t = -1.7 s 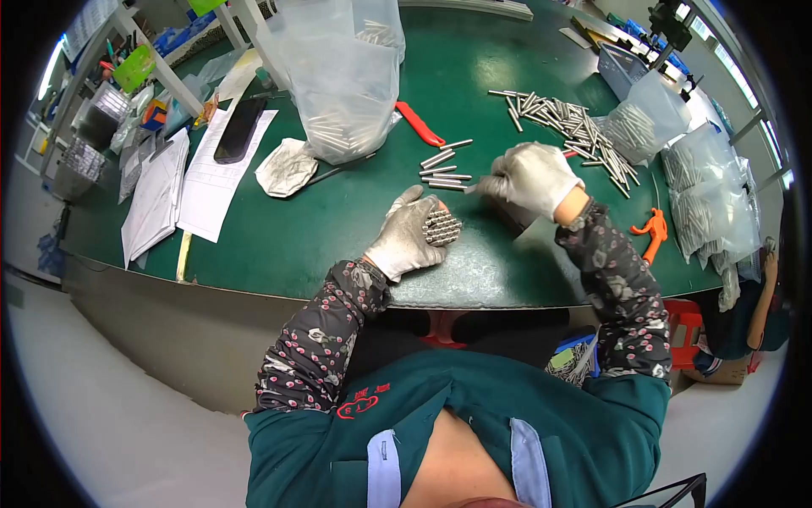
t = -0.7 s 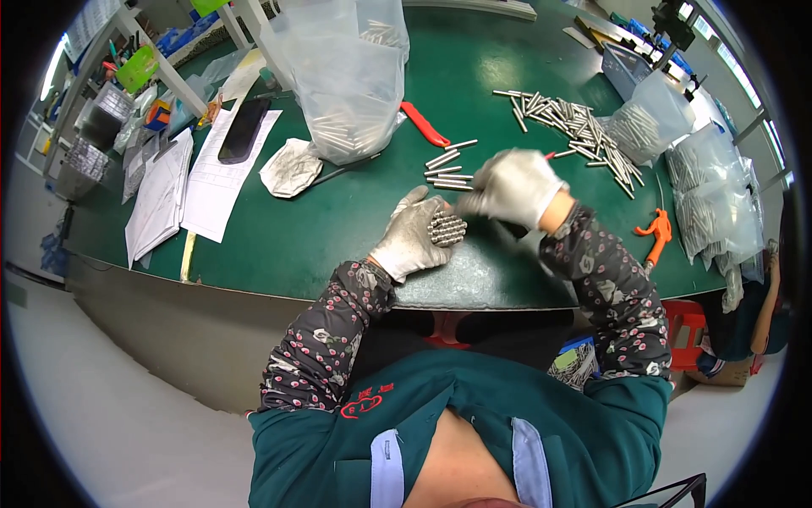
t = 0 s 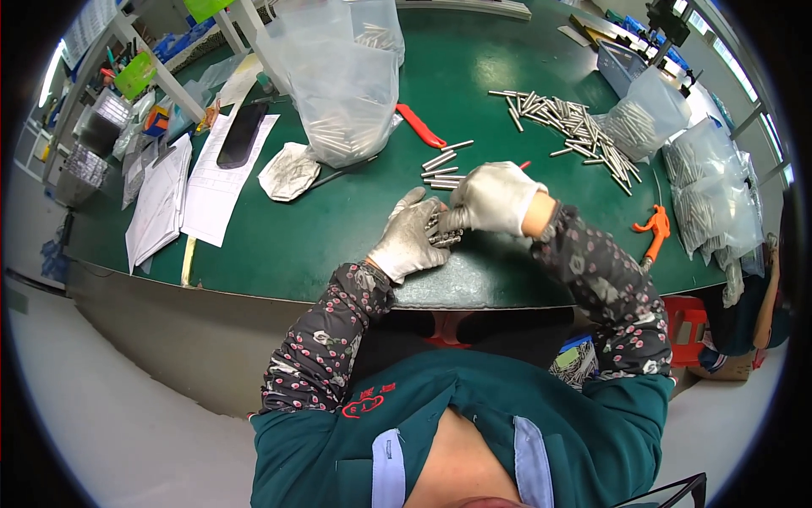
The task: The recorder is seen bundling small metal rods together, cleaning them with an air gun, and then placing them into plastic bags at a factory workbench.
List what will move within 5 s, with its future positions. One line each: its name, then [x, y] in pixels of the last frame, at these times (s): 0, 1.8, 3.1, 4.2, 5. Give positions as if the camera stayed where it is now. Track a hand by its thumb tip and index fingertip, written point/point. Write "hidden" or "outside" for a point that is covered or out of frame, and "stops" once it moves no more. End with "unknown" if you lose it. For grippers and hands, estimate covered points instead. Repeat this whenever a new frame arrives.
small red-handled metal file: [457, 212] [467, 219] [486, 180] [479, 199] [477, 212]
right hand: [442, 229]/[469, 212] [467, 213]/[495, 198] [463, 195]/[497, 188] [465, 214]/[500, 206] [447, 243]/[448, 221]

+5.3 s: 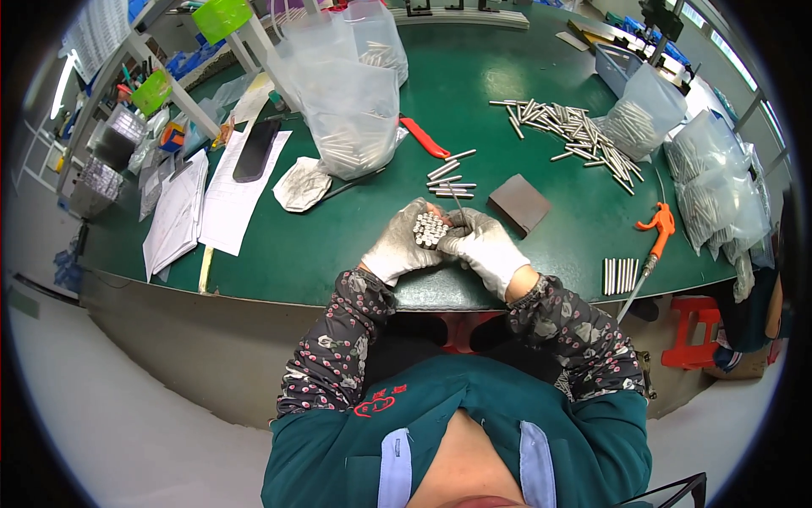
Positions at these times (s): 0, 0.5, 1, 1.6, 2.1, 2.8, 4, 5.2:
left hand: [450, 259]/[440, 219] [447, 259]/[438, 216] [446, 259]/[439, 219] [445, 257]/[437, 217] [448, 253]/[438, 217] [445, 254]/[437, 220] [445, 252]/[437, 207] [449, 248]/[438, 203]
right hand: [437, 242]/[438, 224] [434, 242]/[432, 226] [434, 243]/[432, 226] [437, 244]/[433, 228] [440, 244]/[435, 227] [489, 246]/[474, 225] [437, 209]/[445, 203] [440, 219]/[440, 213]

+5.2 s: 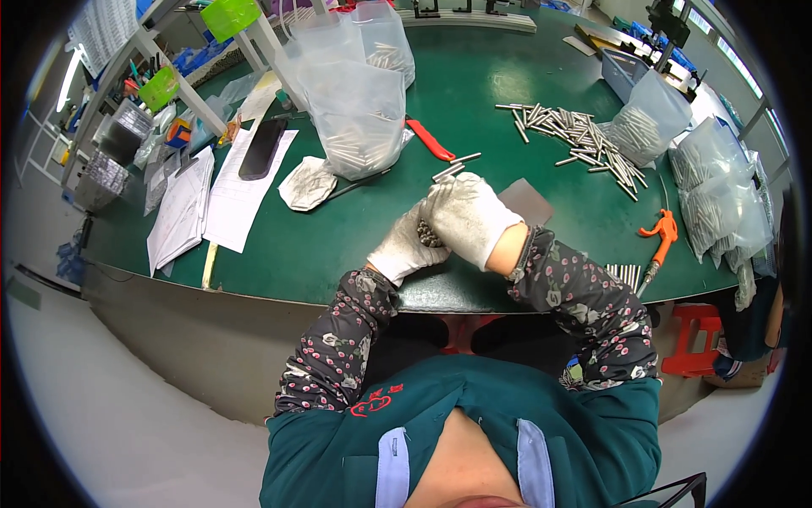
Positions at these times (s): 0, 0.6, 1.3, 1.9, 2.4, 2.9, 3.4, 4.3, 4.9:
single metal rod: hidden [443, 214] [475, 199] [497, 199] [497, 199] [485, 207] [459, 201] stops
left hand: [453, 250]/[443, 206] [453, 250]/[442, 208] [450, 253]/[442, 219] [450, 254]/[441, 221] [448, 250]/[440, 216] [446, 250]/[438, 218] [446, 252]/[439, 206] [446, 266]/[436, 218] [442, 265]/[433, 212]
right hand: [445, 221]/[445, 215] [454, 202]/[452, 194] [487, 226]/[484, 210] [470, 234]/[469, 227] [453, 226]/[450, 211] [490, 207]/[484, 199] [470, 199]/[470, 193] [430, 247]/[428, 220] [429, 242]/[426, 220]

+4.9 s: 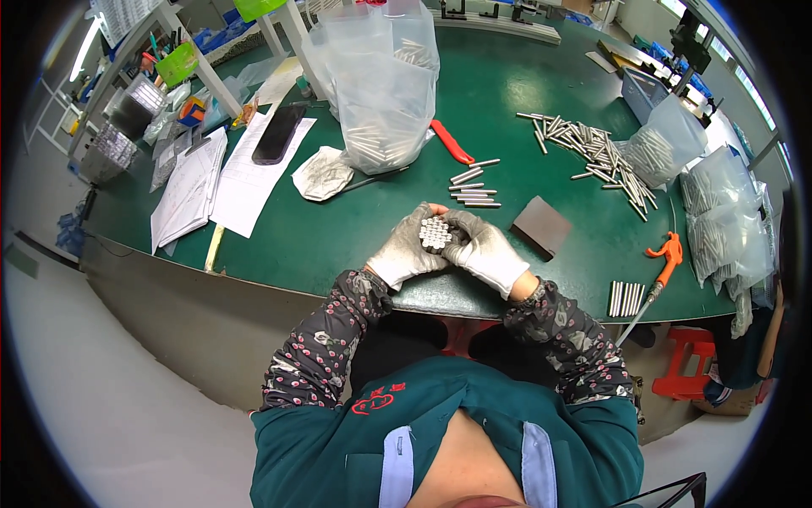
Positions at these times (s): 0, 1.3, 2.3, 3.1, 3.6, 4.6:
dark gray sanding block: [542, 226] [542, 226] [480, 200] [455, 215] [470, 211] [516, 190]
right hand: [442, 243]/[440, 221] [505, 225]/[517, 190] [474, 219]/[478, 193] [460, 223]/[466, 208] [467, 227]/[474, 212] [490, 211]/[500, 197]

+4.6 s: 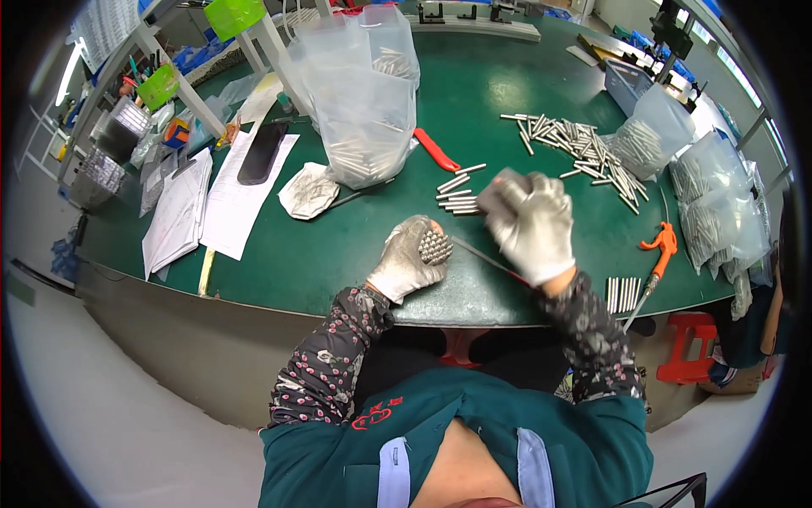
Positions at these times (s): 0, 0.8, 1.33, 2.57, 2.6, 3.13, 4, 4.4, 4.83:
bundle of metal rods: [435, 246] [432, 248] [457, 258] [450, 261] [450, 260] [453, 260] [457, 260] [454, 264] [450, 268]
dark gray sanding block: [504, 197] [530, 195] [555, 221] [555, 221] [555, 221] [458, 267] [511, 194] [458, 252] [471, 238]
left hand: [451, 273]/[437, 230] [442, 265]/[433, 235] [476, 286]/[465, 240] [463, 282]/[456, 235] [462, 282]/[456, 234] [453, 280]/[458, 234] [467, 284]/[463, 234] [460, 280]/[452, 221] [461, 281]/[459, 228]
right hand: [479, 218]/[488, 203] [518, 215]/[527, 189] [454, 273]/[462, 237] [489, 253]/[491, 230] [508, 240]/[513, 217] [469, 282]/[471, 236] [492, 229]/[499, 207] [473, 248]/[475, 232] [472, 253]/[472, 227]

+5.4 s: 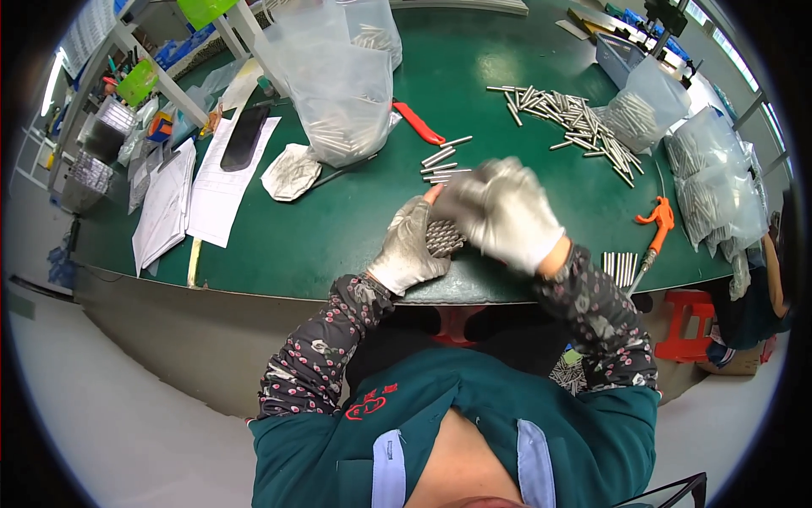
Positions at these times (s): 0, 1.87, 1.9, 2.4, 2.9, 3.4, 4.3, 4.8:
bundle of metal rods: [444, 237] [471, 264] [472, 264] [473, 271] [476, 272] [470, 268] [446, 242] [440, 236]
small red-handled metal file: hidden [527, 251] [527, 249] [528, 257] [530, 255] [525, 252] [484, 248] [463, 243]
dark gray sanding block: [462, 198] [537, 187] stops
left hand: [448, 259]/[443, 190] [475, 289]/[460, 209] [478, 292]/[461, 209] [476, 295]/[460, 214] [475, 293]/[465, 217] [473, 286]/[465, 214] [445, 263]/[441, 187] [438, 256]/[432, 179]
right hand: [480, 198]/[482, 183] [534, 281]/[533, 253] [534, 278]/[534, 250] [541, 286]/[532, 255] [537, 289]/[524, 276] [532, 284]/[527, 253] [517, 302]/[503, 264] [492, 295]/[481, 261]

